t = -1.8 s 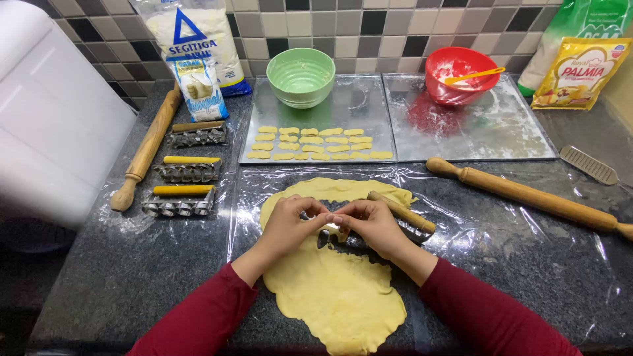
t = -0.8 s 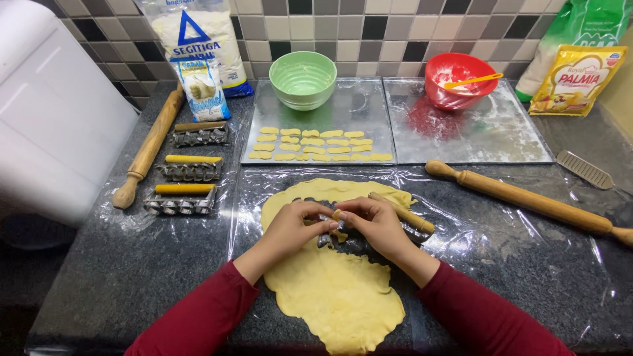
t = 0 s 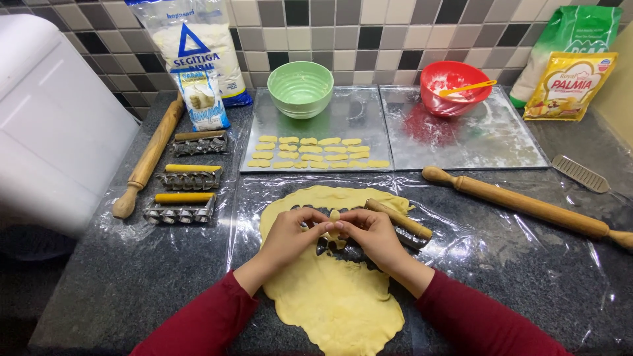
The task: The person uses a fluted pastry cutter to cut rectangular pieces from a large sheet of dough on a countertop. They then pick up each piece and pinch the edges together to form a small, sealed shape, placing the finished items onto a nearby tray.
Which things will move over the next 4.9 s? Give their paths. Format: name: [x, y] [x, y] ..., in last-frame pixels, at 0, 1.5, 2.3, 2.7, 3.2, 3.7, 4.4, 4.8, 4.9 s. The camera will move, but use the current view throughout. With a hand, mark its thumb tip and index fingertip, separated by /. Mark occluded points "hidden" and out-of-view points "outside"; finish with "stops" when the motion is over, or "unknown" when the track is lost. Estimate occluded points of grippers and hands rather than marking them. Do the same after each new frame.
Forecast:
small oblong dough piece: [334, 218] [326, 224] [328, 224] [327, 222] [328, 223] [327, 221] [333, 218] [345, 197] [347, 193]
left hand: [332, 227]/[331, 222] [331, 225]/[328, 217] [325, 213]/[323, 212] [331, 221]/[323, 214] [325, 214]/[322, 214] [311, 203]/[320, 213] [328, 213]/[325, 209] [341, 184]/[349, 191] [350, 200]/[351, 192]
right hand: [335, 224]/[334, 217] [324, 236]/[323, 229] [328, 235]/[327, 226] [331, 230]/[332, 224] [332, 230]/[332, 226] [336, 224]/[333, 223] [338, 224]/[340, 217] [350, 203]/[345, 185] [355, 200]/[353, 181]

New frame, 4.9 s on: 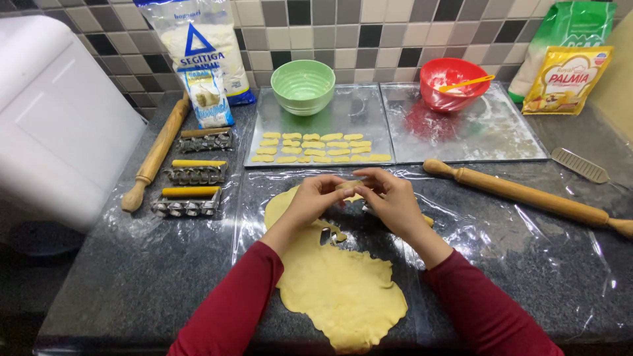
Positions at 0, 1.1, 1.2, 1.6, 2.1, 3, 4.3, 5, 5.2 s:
small oblong dough piece: [349, 185] [342, 219] [342, 212] [332, 201] [327, 195] [333, 205] [341, 212] [347, 206] [349, 205]
left hand: [353, 192]/[353, 184] [314, 180]/[367, 202] [311, 179]/[363, 199] [290, 173]/[353, 180] [285, 170]/[347, 171] [290, 173]/[354, 177] [303, 179]/[364, 190] [307, 183]/[358, 188] [309, 185]/[364, 191]
right hand: [357, 191]/[356, 173] [350, 207]/[341, 202] [358, 202]/[343, 191] [330, 237]/[327, 192] [326, 247]/[321, 206] [336, 232]/[333, 188] [347, 210]/[347, 195] [356, 201]/[356, 198] [354, 205]/[355, 207]

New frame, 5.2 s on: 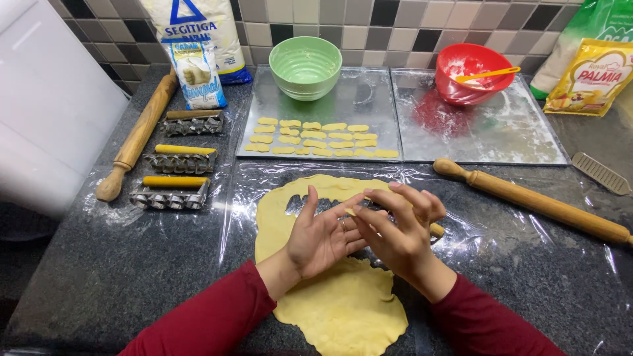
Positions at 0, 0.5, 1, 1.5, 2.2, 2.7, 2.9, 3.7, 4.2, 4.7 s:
small oblong dough piece: [351, 212] [333, 227] [328, 229] [322, 241] [326, 235] [327, 232] [327, 232] [325, 237] [327, 231] [327, 231]
left hand: [308, 184]/[368, 193] [298, 183]/[350, 185] [304, 195]/[365, 208] [293, 181]/[365, 192] [288, 185]/[362, 193] [289, 185]/[363, 192] [289, 185]/[362, 190] [294, 184]/[362, 187] stops
right hand: [357, 211]/[359, 215] [337, 234]/[338, 232] [331, 237]/[331, 237] [329, 274]/[323, 240] [327, 267]/[327, 236] [333, 239]/[335, 218] [333, 238]/[336, 218] [323, 247]/[329, 236] [323, 246]/[329, 236] [323, 242]/[329, 237]

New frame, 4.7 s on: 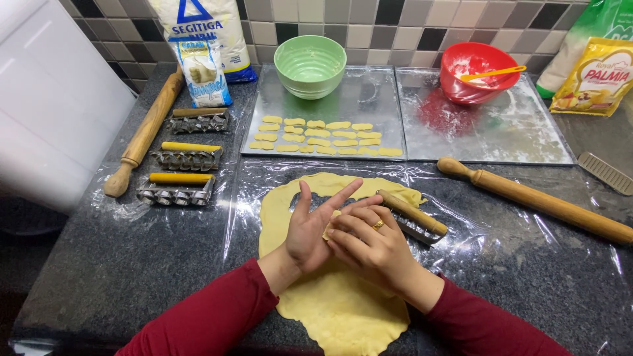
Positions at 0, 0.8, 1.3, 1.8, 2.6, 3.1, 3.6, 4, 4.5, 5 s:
small oblong dough piece: [329, 227] [337, 221] [357, 202] [358, 184] [329, 116] [330, 117] [336, 116] stops
left hand: [298, 180]/[361, 181] [302, 181]/[355, 180] [351, 201]/[351, 190] [341, 187]/[350, 187] [359, 210]/[362, 205] [358, 211]/[360, 204] [356, 211]/[359, 204] [382, 267]/[377, 261] [354, 349]/outside unknown
right hand: [326, 238]/[332, 233] [335, 230]/[338, 232] [366, 203]/[366, 198] [372, 188]/[372, 179] [338, 114]/[336, 118] [342, 115]/[338, 117] [343, 113]/[347, 105] [410, 190]/[414, 178] [404, 192]/[409, 181] [394, 208]/[401, 191]

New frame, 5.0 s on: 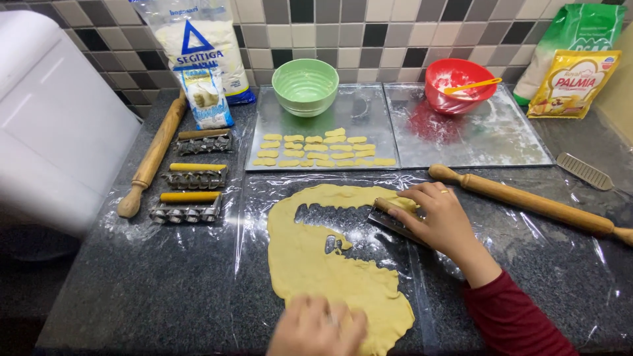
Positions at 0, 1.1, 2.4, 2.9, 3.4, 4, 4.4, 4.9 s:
metal pastry cutter with wooden handle: [401, 221] [332, 246] [327, 243] stops
right hand: [393, 215]/[399, 199] [341, 248]/[327, 228] stops

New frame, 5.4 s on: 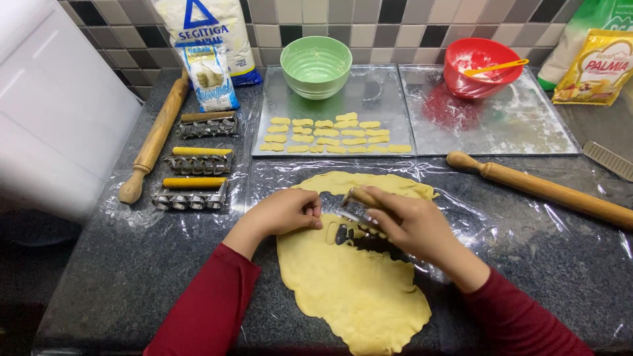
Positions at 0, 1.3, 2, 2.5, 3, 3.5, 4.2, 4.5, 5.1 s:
metal pastry cutter with wooden handle: [366, 210] [426, 207] stops
small oblong dough piece: [331, 233] [331, 233] [331, 233] [331, 233] [332, 230] [333, 223] stops
left hand: [320, 227]/[315, 218] [333, 192]/[333, 193] [332, 219]/[327, 217] [329, 225]/[328, 217] [324, 231]/[319, 226] [329, 232]/[325, 228] stops
right hand: [369, 215]/[363, 191] [333, 225]/[336, 216] [335, 219]/[336, 215] [337, 227]/[336, 223] [339, 219]/[336, 220] stops

